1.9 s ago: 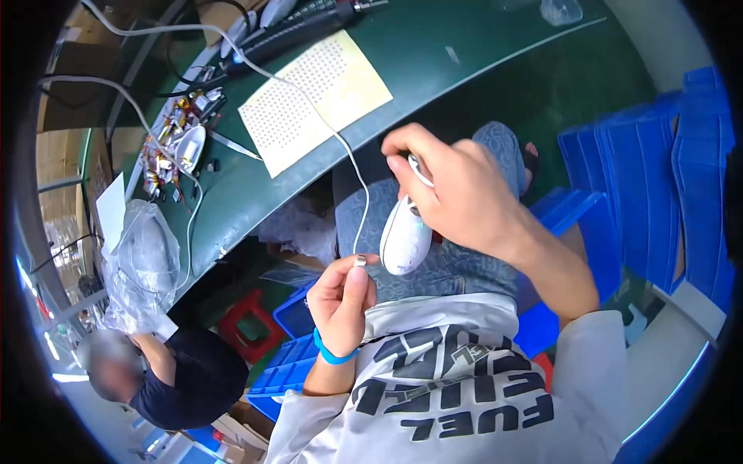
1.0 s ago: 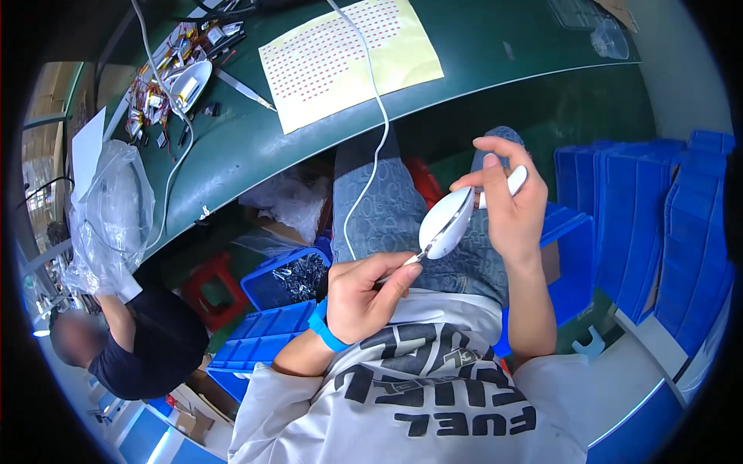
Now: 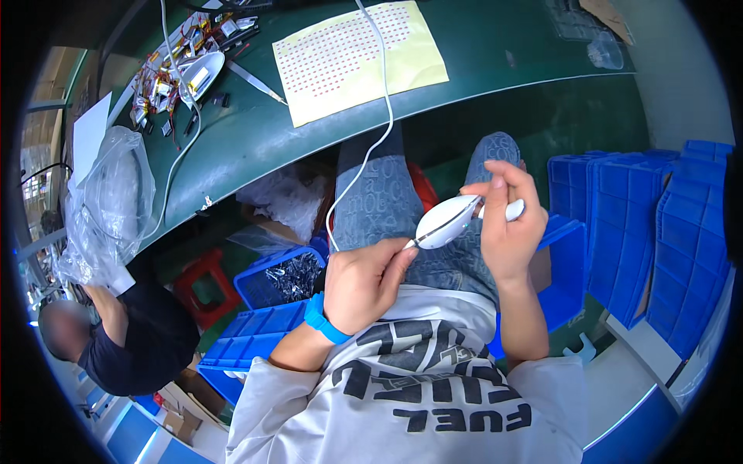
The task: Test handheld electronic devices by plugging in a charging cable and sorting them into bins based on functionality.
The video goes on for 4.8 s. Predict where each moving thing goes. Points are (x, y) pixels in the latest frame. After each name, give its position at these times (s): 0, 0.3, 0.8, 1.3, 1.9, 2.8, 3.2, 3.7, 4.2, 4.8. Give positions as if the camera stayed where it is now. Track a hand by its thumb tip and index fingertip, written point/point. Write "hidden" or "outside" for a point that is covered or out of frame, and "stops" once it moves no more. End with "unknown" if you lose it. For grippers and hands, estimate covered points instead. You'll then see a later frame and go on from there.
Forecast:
white charging cable: (390, 121) (391, 120) (380, 123) (250, 289) (250, 289) (250, 289) (341, 139) (383, 88) (473, 140) (541, 197)
white handheld massager: (452, 220) (453, 222) (448, 212) (393, 301) (363, 396) (369, 386) (369, 387) (369, 388) hidden hidden
left hand: (411, 256)/(409, 249) (411, 252)/(411, 246) (417, 253)/(416, 245) (406, 329)/(376, 271) (372, 391)/(362, 392) (336, 387)/(333, 386) (374, 383)/(361, 386) (379, 381)/(367, 381) (324, 338)/(301, 315) (534, 217)/(536, 214)
right hand: (496, 179)/(488, 166) (497, 186)/(491, 176) (483, 168)/(478, 156) (415, 233)/(401, 224) (319, 305)/(302, 282) (392, 224)/(382, 218) (357, 154)/(336, 146) (390, 129)/(389, 127) (380, 251)/(380, 240) (554, 228)/(548, 221)

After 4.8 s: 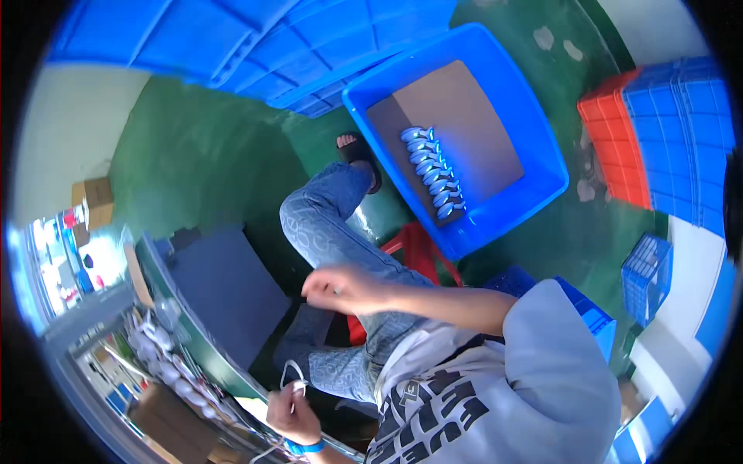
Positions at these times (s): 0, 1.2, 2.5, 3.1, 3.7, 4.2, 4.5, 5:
white charging cable: (287, 365) (321, 398) (259, 451) (354, 408) (441, 414) (456, 417) (456, 426) (467, 417)
white handheld massager: (414, 135) (412, 134) (315, 358) (378, 386) (457, 393) (470, 398) (481, 413) (559, 389)
left hand: (296, 392)/(294, 390) (292, 359)/(295, 354) (323, 393)/(319, 389) (344, 362)/(346, 360) (383, 358)/(380, 355) (415, 360)/(415, 359) (418, 373)/(423, 374) (408, 354)/(408, 357)
right hand: (318, 293)/(318, 288) (420, 128)/(429, 126) (285, 328)/(285, 316) (384, 326)/(389, 315) (449, 357)/(455, 349) (471, 370)/(480, 348) (454, 402)/(472, 357) (549, 376)/(554, 374)

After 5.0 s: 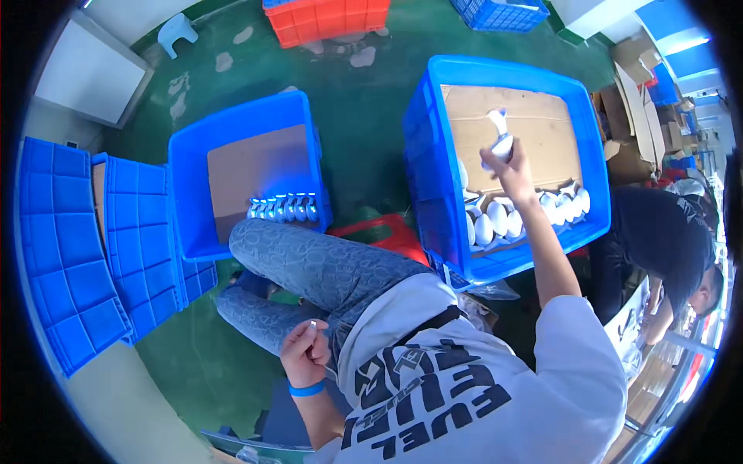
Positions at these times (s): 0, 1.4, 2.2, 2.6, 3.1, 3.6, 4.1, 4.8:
white charging cable: (313, 326) (295, 358) (287, 345) (356, 443) (342, 451) (344, 447) (335, 443) (333, 446)
white handheld massager: (254, 209) (260, 210) (201, 227) (248, 316) (261, 340) (272, 335) (288, 356) (278, 344)
left hand: (309, 326)/(321, 326) (290, 359)/(295, 355) (284, 347)/(289, 341) (279, 358)/(279, 349) (293, 373)/(293, 366) (296, 368)/(297, 361) (283, 372)/(290, 358) (304, 373)/(302, 367)
right hand: (482, 156)/(495, 145) (271, 202)/(275, 186) (227, 201)/(228, 200) (235, 288)/(237, 305) (244, 300)/(242, 303) (256, 297)/(253, 300) (259, 339)/(264, 333) (259, 308)/(256, 309)

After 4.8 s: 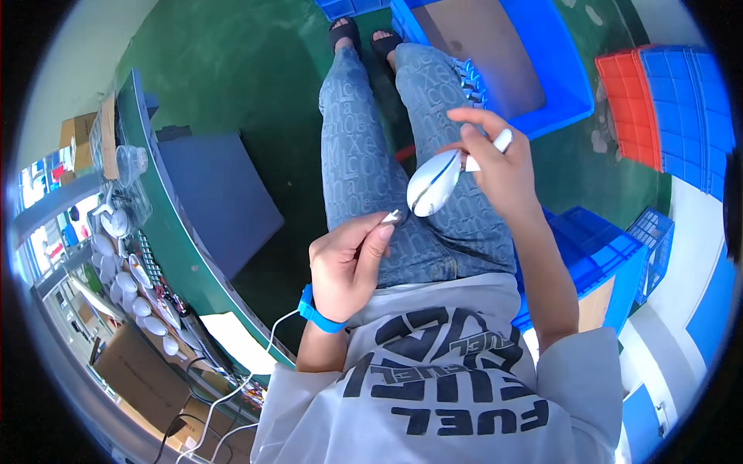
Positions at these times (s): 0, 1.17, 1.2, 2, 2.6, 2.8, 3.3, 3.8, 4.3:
white charging cable: (275, 325) (279, 321) (279, 321) (279, 324) (292, 346) (307, 330) (344, 290) (377, 252) (370, 255)
white handheld massager: (437, 181) (438, 181) (439, 180) (439, 190) (466, 207) (470, 215) (602, 302) (564, 309) (563, 299)
left hand: (387, 228)/(390, 219) (391, 214)/(392, 204) (390, 214)/(392, 205) (395, 215)/(396, 208) (408, 227)/(418, 233) (405, 222)/(405, 236) (458, 192)/(453, 205) (410, 149)/(418, 164) (401, 150)/(409, 159)
right hand: (464, 130)/(449, 119) (481, 140)/(468, 133) (481, 142)/(469, 134) (478, 155)/(468, 149) (472, 252)/(462, 165) (466, 252)/(469, 181) (599, 302)/(609, 299) (553, 324)/(564, 308) (561, 301)/(568, 301)

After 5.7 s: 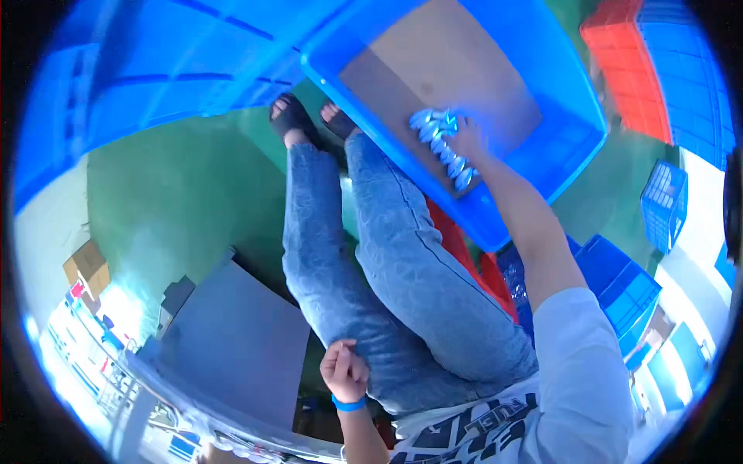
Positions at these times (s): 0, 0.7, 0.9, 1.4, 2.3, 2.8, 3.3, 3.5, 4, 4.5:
white charging cable: hidden hidden (337, 454) outside outside outside outside outside outside outside
white handheld massager: (424, 119) (445, 118) (486, 242) (416, 422) (417, 439) (398, 437) (411, 443) (411, 445) (408, 460) outside
left hand: (341, 348)/(353, 344) (329, 342)/(342, 338) (335, 341)/(351, 336) (376, 418)/(378, 406) (391, 424)/(387, 418) (378, 418)/(377, 409) (385, 419)/(380, 413) (392, 422)/(387, 419) (398, 421)/(395, 418) (397, 411)/(401, 402)
right hand: (447, 135)/(460, 117) (474, 116)/(472, 118) (514, 200)/(512, 208) (435, 375)/(424, 360) (435, 395)/(425, 380) (411, 413)/(398, 393) (433, 407)/(420, 391) (436, 407)/(422, 392) (436, 421)/(422, 411) (456, 448)/(428, 398)

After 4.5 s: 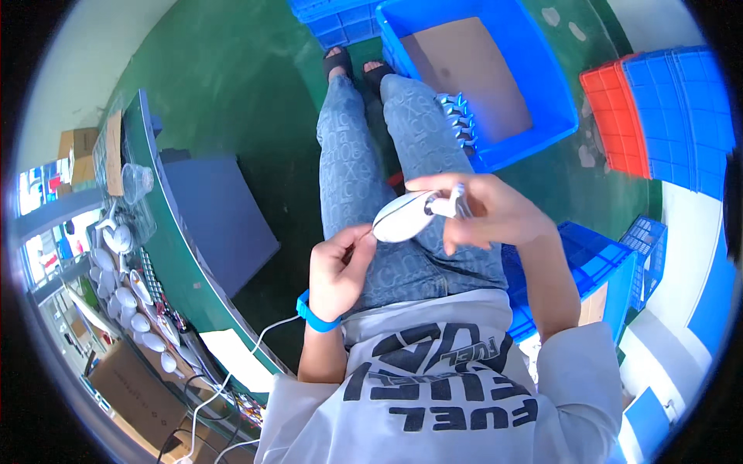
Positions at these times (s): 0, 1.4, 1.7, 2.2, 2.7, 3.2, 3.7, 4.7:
white charging cable: (265, 331) (348, 235) hidden hidden hidden (263, 321) (252, 323) (256, 322)
white handheld massager: (406, 216) (564, 331) hidden hidden hidden hidden hidden hidden
white handheld massager: (447, 101) (447, 101) (447, 101) (444, 105) (461, 71) (470, 127) (411, 190) (410, 193)
left hand: (371, 238)/(377, 234) (332, 149)/(349, 161) (334, 163)/(348, 173) (324, 176)/(337, 187) (329, 169)/(343, 176) (336, 174)/(351, 172) (369, 239)/(371, 228) (367, 238)/(367, 232)
right hand: (446, 243)/(417, 191) (569, 322)/(575, 320) (562, 164)/(569, 154) (458, 116)/(467, 106) (476, 75)/(481, 83) (503, 94)/(478, 103) (444, 140)/(430, 135) (453, 156)/(441, 148)

